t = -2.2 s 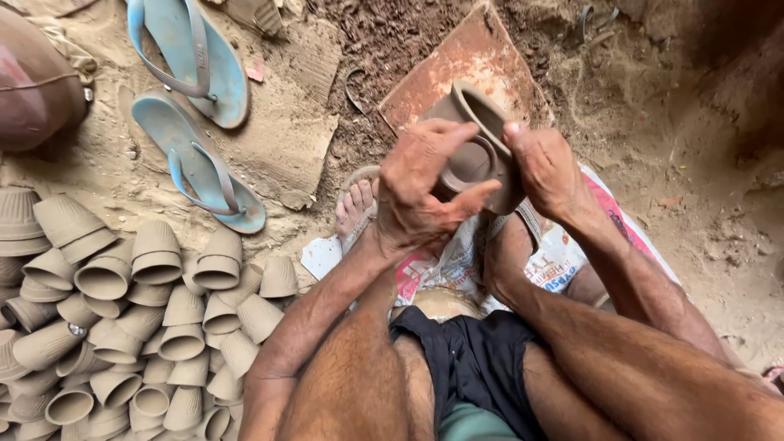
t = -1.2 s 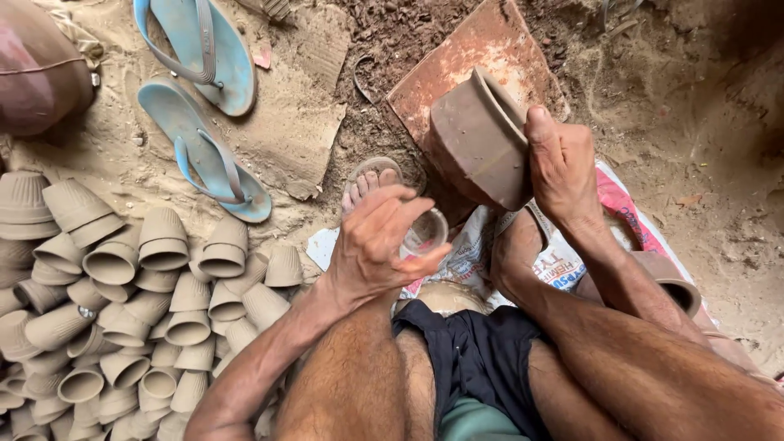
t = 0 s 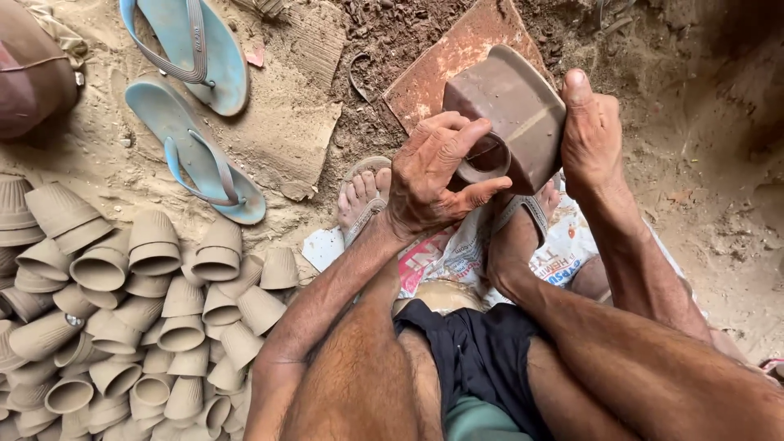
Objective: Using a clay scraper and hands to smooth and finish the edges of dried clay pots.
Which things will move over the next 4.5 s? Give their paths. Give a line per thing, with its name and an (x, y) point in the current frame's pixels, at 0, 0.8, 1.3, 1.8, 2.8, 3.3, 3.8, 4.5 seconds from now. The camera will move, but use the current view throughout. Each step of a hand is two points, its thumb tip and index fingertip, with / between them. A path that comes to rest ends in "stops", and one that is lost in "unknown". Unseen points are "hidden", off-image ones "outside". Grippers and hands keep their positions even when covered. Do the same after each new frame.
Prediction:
wide brown clay pot: (505, 119) (512, 122) (500, 136) (476, 135) (473, 158) (477, 187) (464, 206) (468, 204)
ring-shaped clay scraper: (483, 157) (481, 169) (441, 206) (491, 183) (489, 213) (464, 228) (438, 114) (476, 218)
left hand: (510, 183)/(483, 122) (507, 193)/(480, 130) (471, 217)/(450, 164) (507, 205)/(503, 144) (503, 230)/(501, 176) (478, 249)/(482, 192) (418, 97)/(450, 113) (498, 235)/(486, 177)
right hand: (582, 79)/(568, 133) (589, 75)/(567, 126) (567, 97)/(542, 143) (514, 124)/(509, 168) (506, 152)/(486, 166) (504, 160)/(481, 175) (503, 194)/(463, 181) (508, 183)/(494, 208)

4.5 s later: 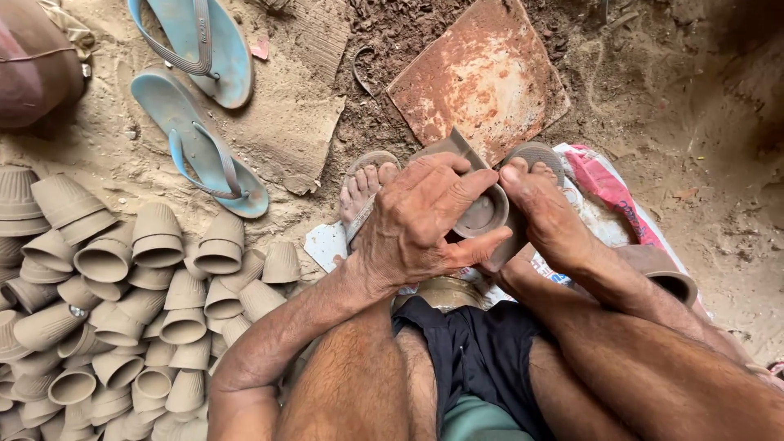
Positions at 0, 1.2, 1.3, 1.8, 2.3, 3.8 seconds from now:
wide brown clay pot: (472, 196) (472, 180) (476, 185) (477, 180) (453, 189) (470, 183)
ring-shaped clay scraper: (479, 209) (499, 229) (503, 230) (505, 236) (399, 98) (468, 230)
left hand: (501, 228)/(490, 168) (521, 258)/(518, 197) (520, 255)/(522, 197) (523, 264)/(521, 205) (380, 88)/(413, 80) (483, 253)/(478, 194)
right hand: (513, 175)/(498, 201) (519, 164)/(492, 188) (520, 162)/(494, 184) (528, 156)/(500, 190) (512, 229)/(487, 224) (518, 182)/(502, 209)

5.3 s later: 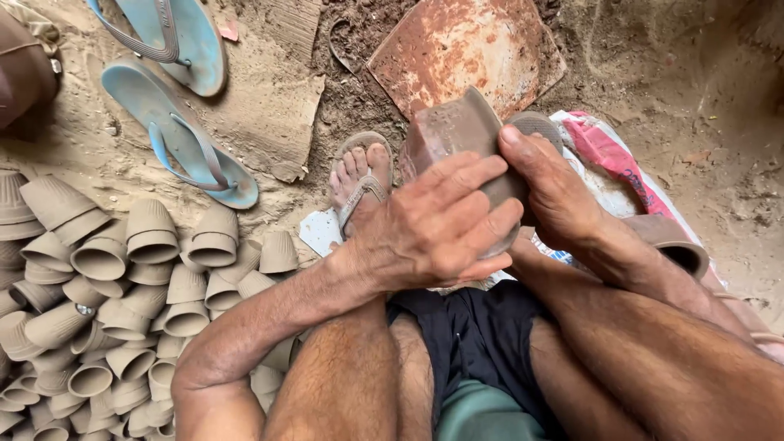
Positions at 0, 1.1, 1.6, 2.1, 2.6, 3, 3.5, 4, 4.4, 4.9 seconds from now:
wide brown clay pot: (466, 159) (429, 177) (446, 166) (455, 160) (419, 182) (444, 159) (448, 157) (448, 148) (454, 150) (465, 135)
ring-shaped clay scraper: (492, 230) (392, 81) (437, 214) (332, 145) (373, 88) (461, 196) (451, 201) (467, 192) (434, 208) (479, 193)
left hand: (506, 257)/(507, 207) (360, 73)/(414, 60) (452, 231)/(440, 166) (349, 159)/(358, 109) (345, 86)/(386, 63) (484, 220)/(460, 148) (477, 218)/(454, 155) (497, 212)/(468, 144) (456, 219)/(440, 166) (502, 223)/(484, 154)
right hand: (515, 138)/(487, 173) (472, 222)/(475, 225) (499, 167)/(491, 194) (529, 173)/(516, 172) (510, 184)/(514, 206) (510, 163)/(494, 181) (504, 164)/(493, 197) (515, 157)/(494, 190) (514, 152)/(515, 195) (535, 151)/(531, 190)

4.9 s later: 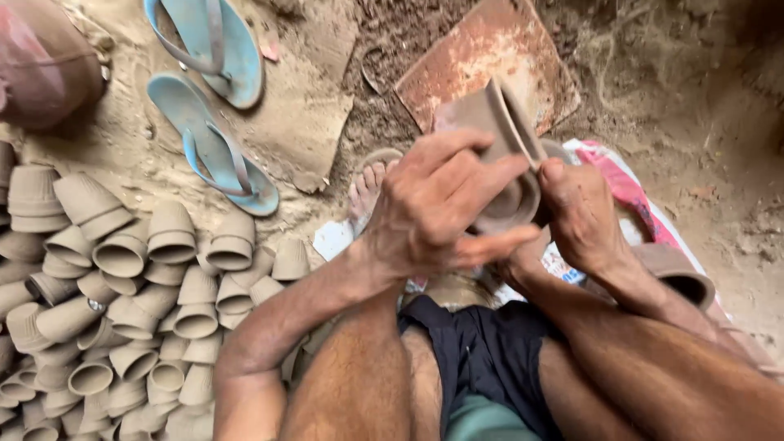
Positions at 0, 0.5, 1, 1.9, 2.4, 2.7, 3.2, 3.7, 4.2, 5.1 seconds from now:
wide brown clay pot: (488, 147) (485, 165) (458, 172) (483, 164) (480, 167) (461, 201) (462, 183) (469, 175) (470, 169) (479, 173)
ring-shaped clay scraper: (507, 201) (351, 123) (399, 80) (455, 186) (385, 147) (442, 86) (500, 209) (493, 212) (515, 209) (476, 220)
left hand: (527, 232)/(515, 164) (332, 126)/(360, 94) (369, 76)/(412, 47) (479, 220)/(457, 142) (414, 182)/(421, 122) (414, 68)/(456, 78) (526, 231)/(507, 147) (518, 228)/(508, 167) (539, 236)/(532, 164) (500, 237)/(494, 180)
right hand: (557, 166)/(548, 204) (550, 199)/(544, 207) (493, 219)/(496, 221) (556, 175)/(552, 199) (562, 196)/(548, 210) (540, 215)/(544, 235) (533, 175)/(508, 198) (534, 174)/(517, 206) (540, 170)/(518, 203) (540, 175)/(538, 208)

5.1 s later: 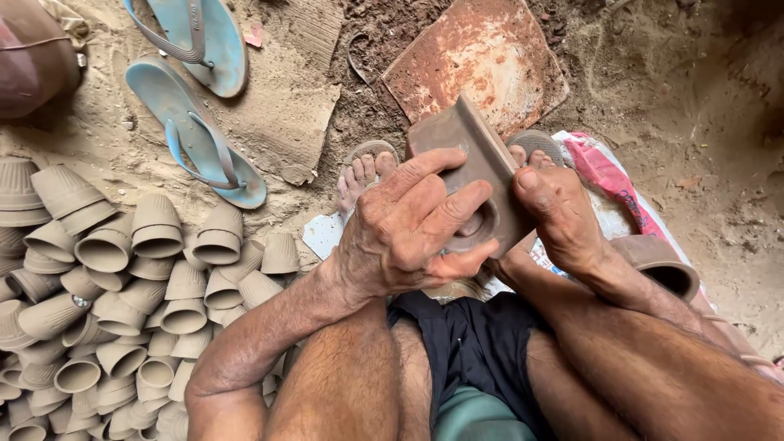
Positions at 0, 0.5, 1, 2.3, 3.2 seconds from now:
wide brown clay pot: (470, 174) (479, 163) (459, 182) (484, 157) (480, 175)
ring-shaped clay scraper: (467, 222) (475, 210) (400, 100) (386, 57) (425, 85)
left hand: (490, 239)/(483, 182) (501, 224)/(493, 168) (407, 138)/(419, 85) (356, 61)/(401, 46) (409, 90)/(431, 48)
right hand: (531, 176)/(530, 208) (546, 163)/(550, 204) (522, 204)/(520, 220) (567, 147)/(518, 124) (516, 196)/(497, 198)

